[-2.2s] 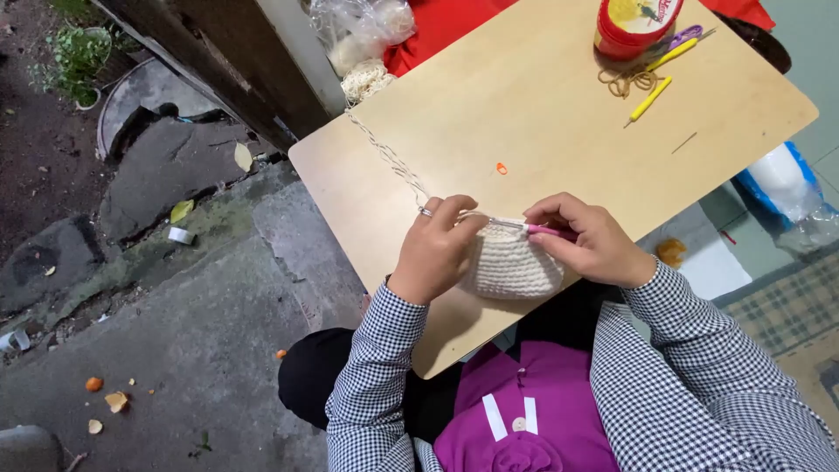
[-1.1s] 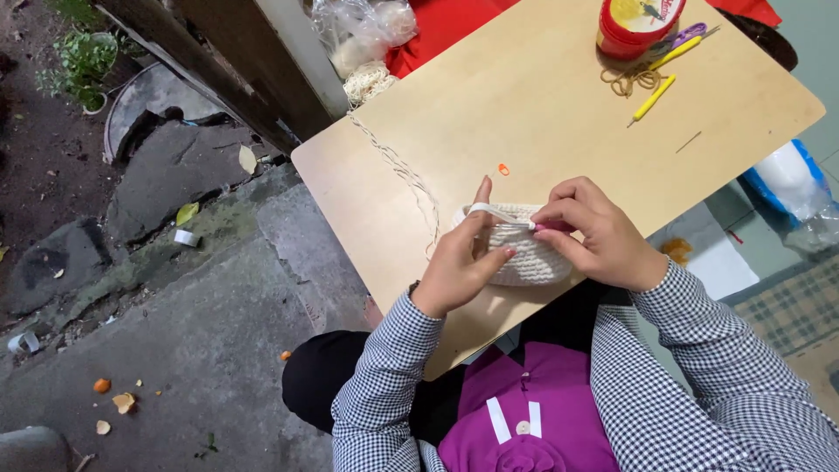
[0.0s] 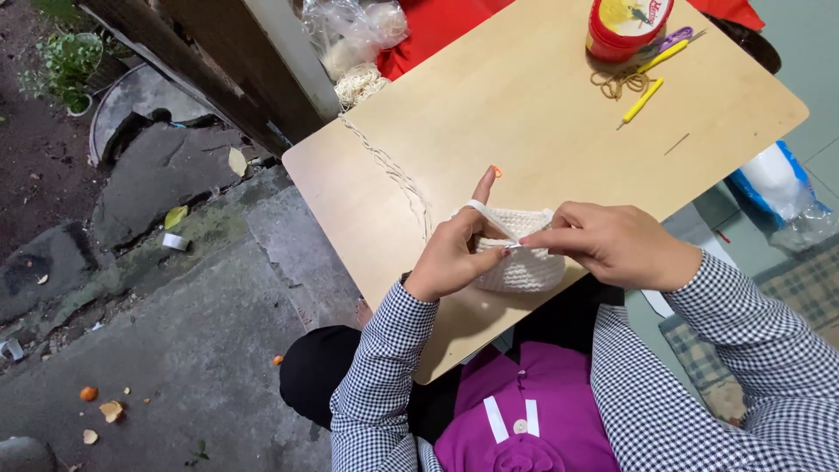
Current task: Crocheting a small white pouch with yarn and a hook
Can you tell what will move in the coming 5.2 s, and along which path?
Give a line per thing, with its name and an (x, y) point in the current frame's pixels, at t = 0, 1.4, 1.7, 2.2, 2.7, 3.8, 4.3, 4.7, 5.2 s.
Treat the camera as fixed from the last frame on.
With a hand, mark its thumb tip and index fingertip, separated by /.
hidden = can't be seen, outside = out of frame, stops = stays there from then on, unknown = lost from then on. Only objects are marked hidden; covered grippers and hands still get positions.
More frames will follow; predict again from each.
white crocheted pouch: (522, 256) (504, 225) (511, 227) (516, 237) (528, 255) (527, 295) (532, 296) (526, 312) (512, 327)
pink-handled crochet hook: (540, 243) (527, 242) (529, 247) (547, 244) (553, 255) (556, 249) (558, 266) (551, 258) (551, 263)
left hand: (502, 252)/(502, 231) (509, 252)/(462, 184) (513, 252)/(456, 174) (507, 252)/(472, 179) (510, 262)/(522, 225) (510, 276)/(515, 255) (530, 279)/(534, 217) (517, 276)/(522, 265) (503, 282)/(535, 221)
right hand: (554, 245)/(528, 241) (522, 249)/(524, 237) (527, 249)/(527, 239) (552, 250)/(541, 243) (548, 258)/(530, 234) (573, 247)/(551, 248) (569, 267)/(550, 263) (558, 262)/(541, 249) (571, 260)/(551, 261)

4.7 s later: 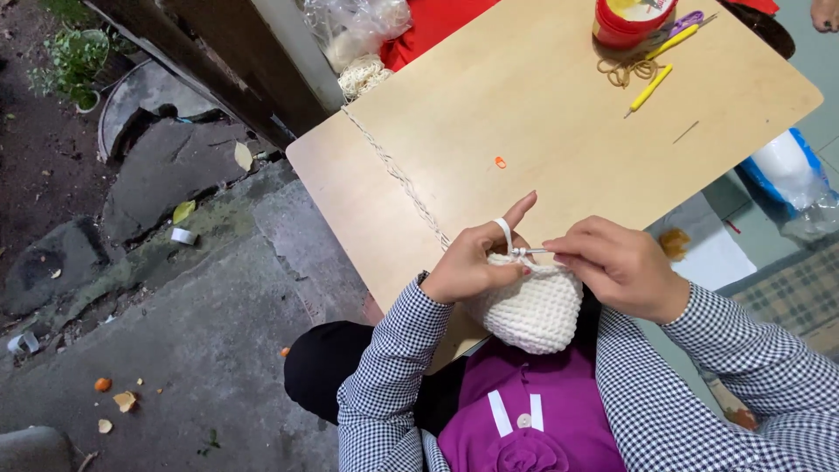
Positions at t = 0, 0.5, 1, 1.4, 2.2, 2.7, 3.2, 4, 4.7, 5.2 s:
white crocheted pouch: (531, 307) (517, 322) (518, 326) (517, 329) (535, 297) (516, 277) (515, 244) (518, 262) (535, 244) (532, 293)
left hand: (522, 271)/(527, 260) (508, 277)/(540, 215) (517, 283)/(541, 240) (520, 285)/(535, 258) (533, 277)/(541, 244) (515, 264)/(514, 251) (510, 250)/(527, 219) (518, 259)/(510, 247) (547, 265)/(535, 219) (524, 278)/(530, 249)
right hand: (563, 256)/(547, 243) (576, 254)/(557, 255) (562, 258)/(551, 256) (576, 256)/(552, 255) (551, 249)/(521, 239) (566, 248)/(538, 246) (562, 262)/(537, 246) (560, 249)/(547, 243) (552, 253)/(537, 227) (558, 260)/(545, 251)

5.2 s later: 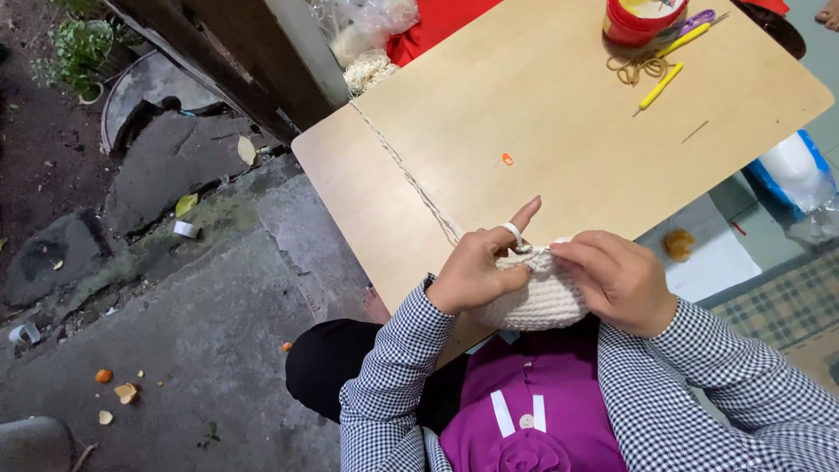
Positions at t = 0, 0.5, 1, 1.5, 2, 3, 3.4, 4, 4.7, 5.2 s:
white crocheted pouch: (535, 291) (531, 297) (531, 302) (530, 303) (535, 304) (532, 315) (529, 319) (548, 308) (537, 282) (523, 242)
pink-handled crochet hook: (557, 245) (564, 253) (565, 258) (568, 256) (564, 259) (565, 264) (568, 264) (562, 273) (554, 244) (559, 245)
left hand: (527, 276)/(534, 247) (515, 278)/(523, 265) (510, 280)/(500, 264) (507, 279)/(502, 263) (511, 284)/(500, 260) (509, 289)/(494, 260) (509, 290)/(497, 268) (530, 294)/(522, 286) (535, 270)/(532, 257) (524, 254)/(533, 221)
right hand: (562, 259)/(549, 249) (586, 260)/(565, 253) (580, 265)/(563, 252) (582, 261)/(566, 254) (586, 263)/(565, 254) (583, 268)/(566, 264) (581, 271)/(565, 263) (566, 280)/(539, 259) (559, 250)/(536, 235) (584, 244)/(542, 240)

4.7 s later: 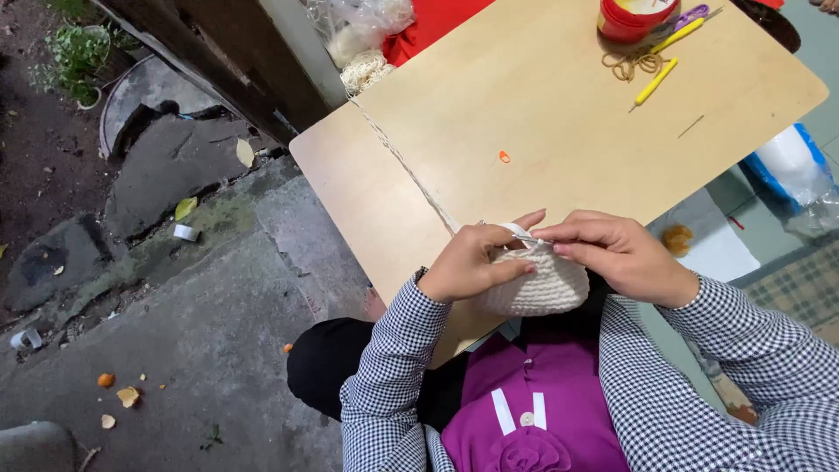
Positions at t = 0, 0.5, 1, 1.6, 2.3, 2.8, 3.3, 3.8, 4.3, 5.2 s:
white crocheted pouch: (537, 281) (523, 240) (532, 234) (525, 261) (540, 239) (535, 285) (529, 301) (530, 312) (525, 323) (532, 325)
pink-handled crochet hook: (553, 243) (558, 243) (551, 242) (562, 237) (558, 254) (563, 246) (573, 260) (567, 265) (570, 268) (563, 263)
left hand: (535, 268)/(532, 256) (524, 253)/(532, 220) (536, 256)/(531, 250) (526, 252)/(524, 228) (552, 265)/(539, 216) (529, 275)/(529, 253) (509, 285)/(500, 267) (513, 292)/(505, 278) (511, 297)/(504, 284) (517, 300)/(519, 285)
right hand: (559, 248)/(535, 233) (584, 242)/(541, 238) (564, 252)/(544, 247) (574, 245)/(558, 238) (559, 254)/(540, 225) (581, 252)/(561, 245) (594, 266)/(576, 257) (584, 270)/(567, 262) (592, 268)/(569, 264) (574, 266)/(560, 263)

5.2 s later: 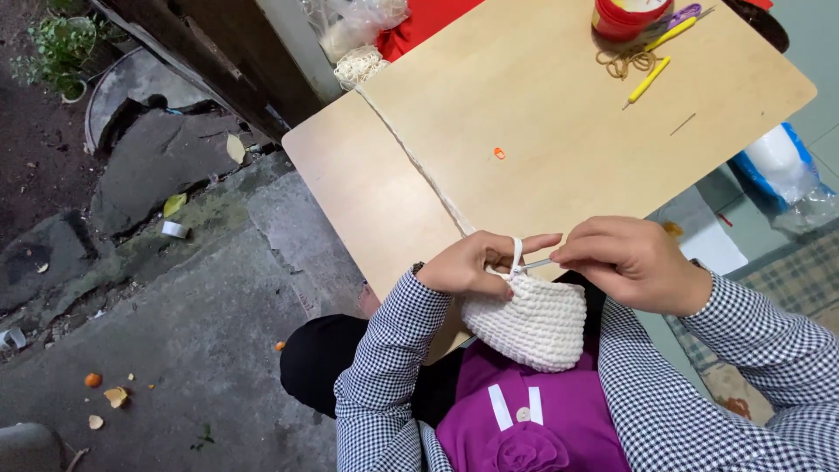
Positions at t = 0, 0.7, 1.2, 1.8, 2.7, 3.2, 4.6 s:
white crocheted pouch: (527, 321) (528, 319) (530, 304) (524, 318) (533, 294) (497, 216) (506, 254)
pink-handled crochet hook: (558, 260) (557, 254) (553, 259) (558, 254) (543, 256) (539, 235) (562, 238)
left hand: (512, 297)/(514, 282) (512, 296)/(517, 283) (513, 289)/(502, 276) (509, 296)/(514, 286) (524, 281)/(511, 280) (506, 248)/(503, 246) (505, 247)/(502, 234)
right hand: (569, 262)/(555, 259) (572, 254)/(555, 251) (561, 268)/(545, 250) (573, 257)/(555, 253) (550, 263)/(519, 244) (566, 241)/(533, 231) (573, 248)/(557, 243)

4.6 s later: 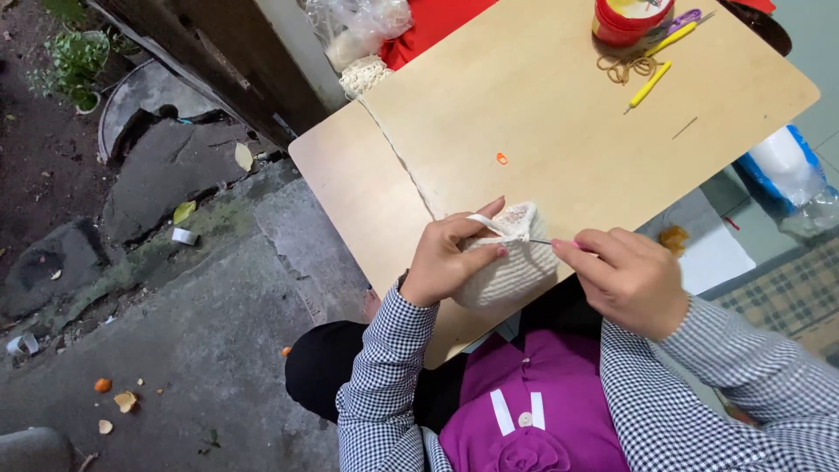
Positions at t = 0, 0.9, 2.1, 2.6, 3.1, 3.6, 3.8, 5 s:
white crocheted pouch: (509, 260) (532, 280) (527, 283) (510, 246) (497, 219) (513, 254) (511, 234) (520, 301)
pink-handled crochet hook: (564, 244) (561, 241) (541, 258) (554, 249) (544, 243) (560, 246) (563, 262) (565, 253)
left hand: (507, 253)/(504, 240) (525, 268)/(521, 250) (533, 281)/(547, 252) (522, 263)/(516, 250) (531, 251)/(531, 228) (523, 262)/(518, 251) (515, 262)/(520, 250) (513, 285)/(499, 270)
right hand: (575, 253)/(559, 249) (572, 248)/(555, 239) (559, 266)/(528, 255) (575, 248)/(545, 246) (549, 246)/(546, 234) (577, 254)/(556, 247) (583, 269)/(559, 254) (594, 255)/(567, 251)

